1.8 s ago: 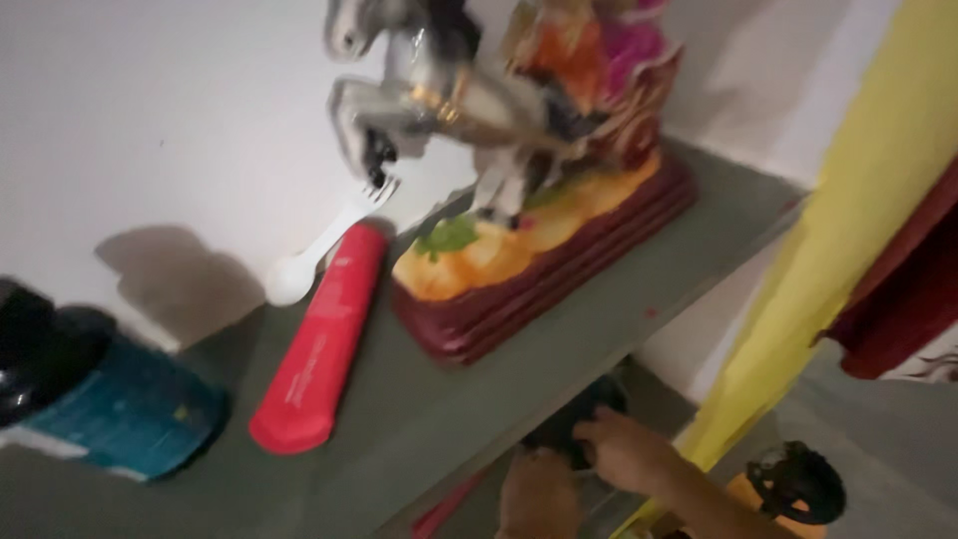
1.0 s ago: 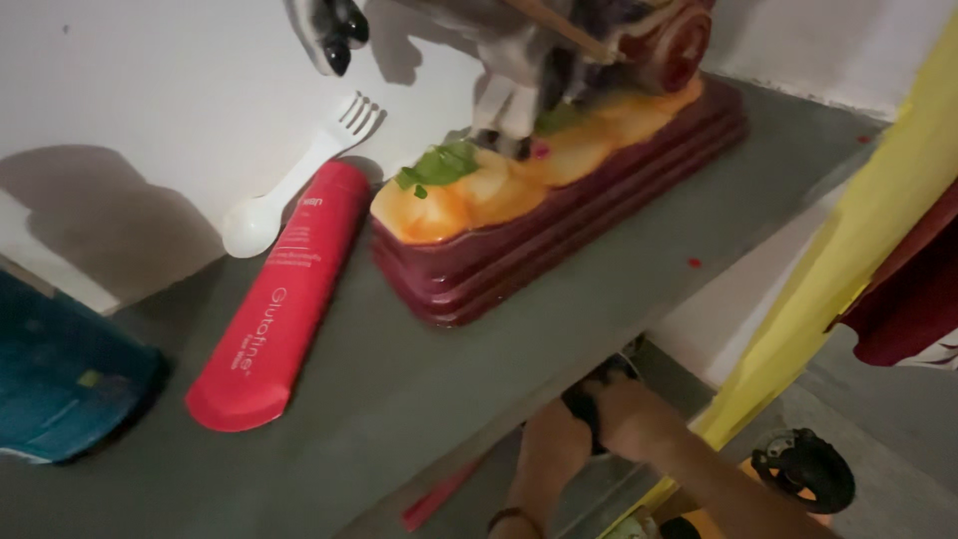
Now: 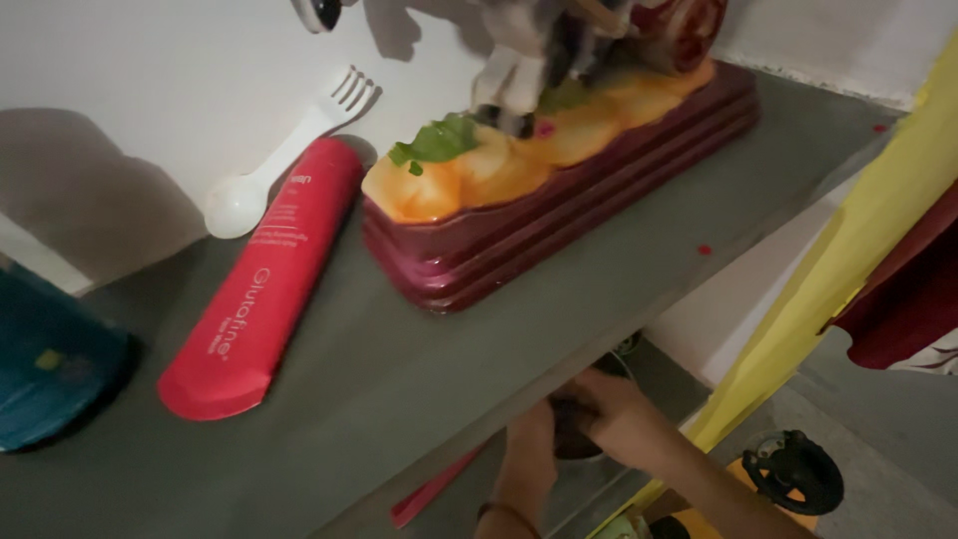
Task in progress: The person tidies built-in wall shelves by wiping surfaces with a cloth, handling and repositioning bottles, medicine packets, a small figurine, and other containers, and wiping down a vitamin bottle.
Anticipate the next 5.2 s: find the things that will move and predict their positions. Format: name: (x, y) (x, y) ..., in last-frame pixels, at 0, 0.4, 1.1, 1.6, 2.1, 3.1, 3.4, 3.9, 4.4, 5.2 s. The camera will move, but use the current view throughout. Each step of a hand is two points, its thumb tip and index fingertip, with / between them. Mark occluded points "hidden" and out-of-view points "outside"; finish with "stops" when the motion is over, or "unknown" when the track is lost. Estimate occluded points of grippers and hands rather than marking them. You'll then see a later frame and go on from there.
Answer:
blue cloth: (569, 410) (567, 401) hidden hidden hidden hidden hidden outside hidden hidden
dark vitamin bottle with teal label: (52, 367) (52, 367) (52, 367) (52, 367) (52, 367) (52, 367) (52, 367) (52, 367) (52, 367) (86, 319)
left hand: (540, 386)/(549, 394) (545, 367)/(554, 372) (562, 386)/(559, 389) (584, 392)/(564, 376) (573, 381)/(567, 381) (564, 372)/(559, 375) (610, 325)/(606, 325) (936, 346)/(832, 312) unknown
right hand: (577, 414)/(557, 380) (579, 407)/(569, 383) (599, 377)/(591, 349) (599, 367)/(599, 328) (600, 367)/(596, 334) (602, 374)/(594, 344) (633, 387)/(623, 338) outside/(921, 216) unknown

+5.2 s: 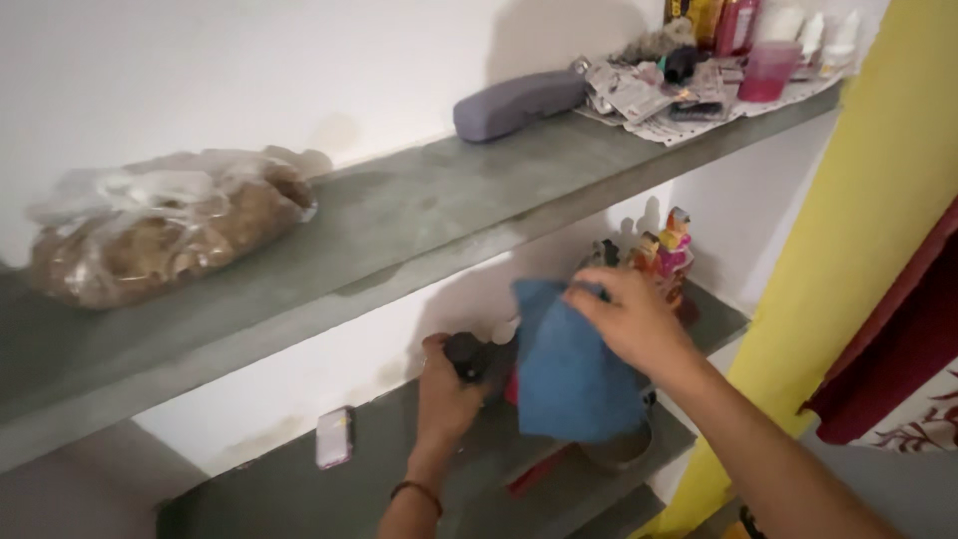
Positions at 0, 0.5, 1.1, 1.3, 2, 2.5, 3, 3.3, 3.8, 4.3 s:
blue cloth: (573, 367) (485, 360) (368, 341) (394, 324) (532, 254) (547, 116) outside (509, 49) (457, 79) (386, 25)
dark vitamin bottle with teal label: (472, 364) (484, 370) (457, 393) (463, 397) hidden hidden (494, 99) (480, 131) (436, 117) (371, 13)
left hand: (493, 375)/(453, 338) (496, 364)/(459, 299) (453, 386)/(343, 291) (460, 364)/(359, 281) (469, 219)/(411, 103) (520, 106)/outside (552, 49)/outside (495, 43)/(477, 13) (414, 7)/(428, 59) outside/(414, 7)
right hand: (576, 295)/(577, 290) (461, 329)/(422, 312) (287, 264)/(278, 262) (289, 213)/(311, 233) (417, 25)/(442, 61) outside outside outside outside outside

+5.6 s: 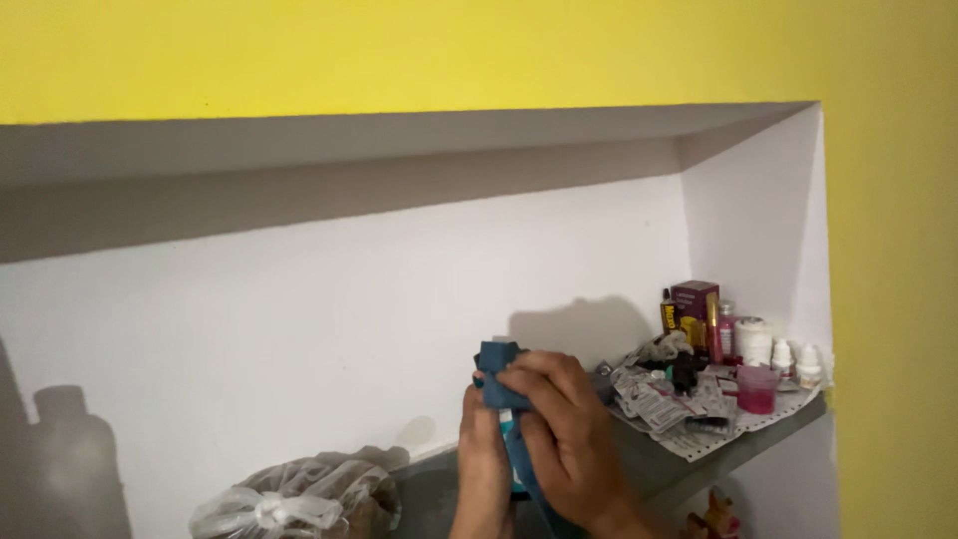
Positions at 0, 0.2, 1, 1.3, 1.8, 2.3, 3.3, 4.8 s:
blue cloth: (512, 412) (533, 431) (585, 478) (671, 410) (705, 430) (743, 491) outside outside
dark vitamin bottle with teal label: (506, 427) (508, 427) (524, 398) (572, 379) (605, 379) (618, 360) stops
white plastic spork: hidden hidden hidden hidden hidden hidden outside (804, 495)
left hand: (475, 380)/(502, 374) (476, 386)/(509, 378) (539, 393)/(477, 356) (601, 379)/(544, 338) (627, 397)/(571, 345) (665, 459)/(657, 404) outside (790, 523)/(748, 503)
right hand: (534, 403)/(507, 371) (548, 388)/(524, 374) (571, 381)/(544, 397) (672, 334)/(656, 348) (699, 357)/(678, 356) (688, 421)/(672, 425) outside (878, 427)/(828, 411)

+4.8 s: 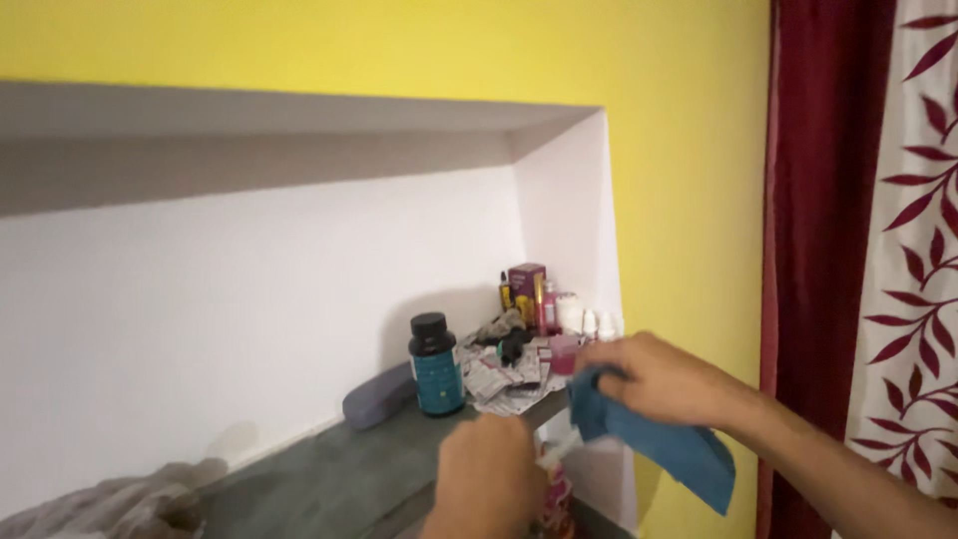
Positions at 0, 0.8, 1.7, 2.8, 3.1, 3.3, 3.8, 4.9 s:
blue cloth: (659, 437) (510, 386) (452, 292) (584, 264) (611, 261) (615, 266) (590, 284) (563, 510)
white plastic spork: (560, 449) hidden (433, 238) (508, 257) (502, 280) hidden hidden (472, 334)
left hand: (549, 475)/(522, 464) (483, 367)/(479, 361) (446, 269)/(431, 278) (490, 296)/(488, 293) (482, 299)/(483, 297) (484, 299)/(488, 297) (533, 279)/(517, 252) (489, 508)/(436, 504)
right hand: (599, 385)/(573, 377) (514, 350)/(491, 335) (456, 307)/(438, 242) (580, 218)/(567, 213) (597, 218)/(584, 214) (597, 221)/(583, 214) (561, 238)/(545, 229) (490, 474)/(473, 461)

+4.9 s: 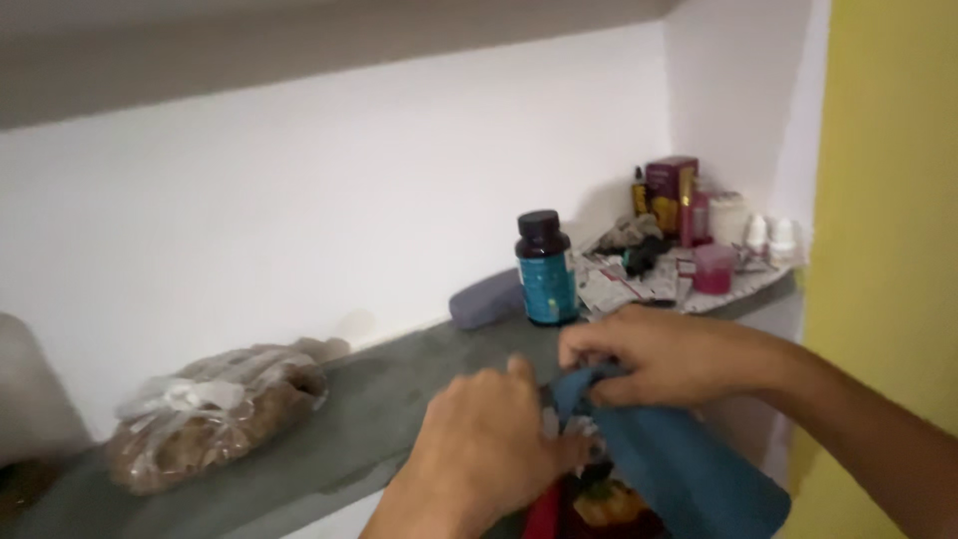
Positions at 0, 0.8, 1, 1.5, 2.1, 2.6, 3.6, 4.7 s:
blue cloth: (681, 461) outside outside (715, 427) (545, 264) (488, 361) (365, 399) (257, 428)
red face wash tube: (542, 512) (543, 535) (545, 508) (628, 497) (554, 280) (318, 282) (86, 374) (86, 388)
left hand: (586, 440)/(527, 421) (548, 516)/(527, 483) (548, 522)/(526, 480) (636, 457)/(648, 429) (490, 189)/(531, 192) (232, 202)/(291, 207) (127, 372)/(107, 352) (120, 383)/(103, 346)
right hand: (593, 402)/(575, 384) (648, 492)/(633, 462) (659, 493)/(639, 464) (700, 364)/(684, 336) (613, 303)/(534, 233) (509, 294)/(466, 259) (313, 340)/(282, 336) (244, 426)/(225, 396)

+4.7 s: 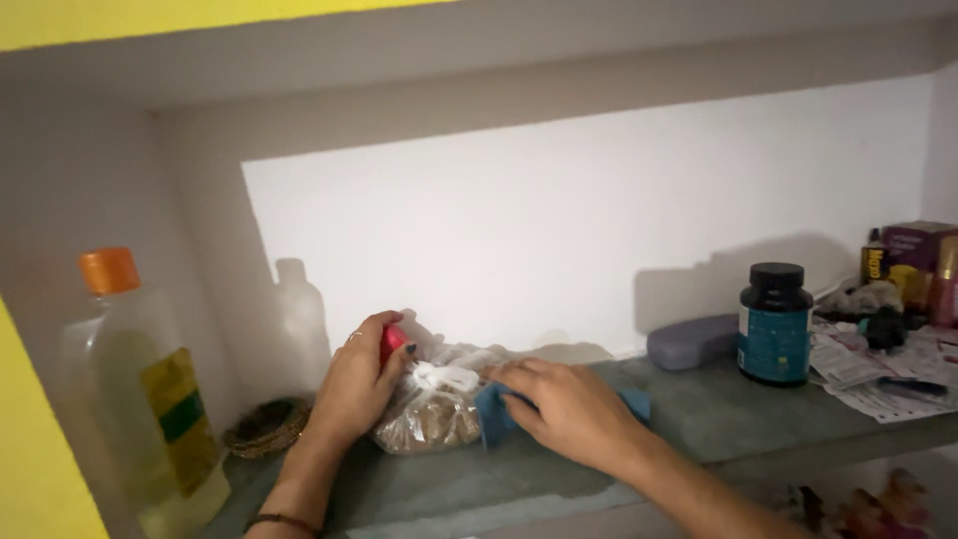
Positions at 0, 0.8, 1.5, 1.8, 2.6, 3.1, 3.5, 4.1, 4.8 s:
blue cloth: (516, 407) (510, 409) (503, 411) (505, 414) (525, 364) (523, 368) (519, 364) (518, 365) (540, 354)
red face wash tube: (394, 344) (392, 348) (392, 360) (373, 383) (455, 360) (439, 360) stops
stack of gold bangles: (268, 428) (268, 428) (268, 428) (268, 428) (268, 428) (276, 442) (284, 426) (294, 420) (277, 436)
left hand: (405, 347)/(391, 314) (407, 353)/(389, 327) (391, 362)/(380, 329) (339, 403)/(356, 372) (410, 355)/(431, 334) (281, 430)/(281, 421) (293, 416)/(291, 409) (286, 400)/(285, 406) (508, 426)/(492, 359)
right hand: (508, 403)/(489, 374) (505, 402)/(486, 376) (504, 403)/(485, 374) (508, 405)/(487, 375) (547, 367)/(530, 342) (541, 367)/(531, 349) (539, 362)/(528, 344) (539, 363)/(531, 348) (558, 354)/(554, 339)

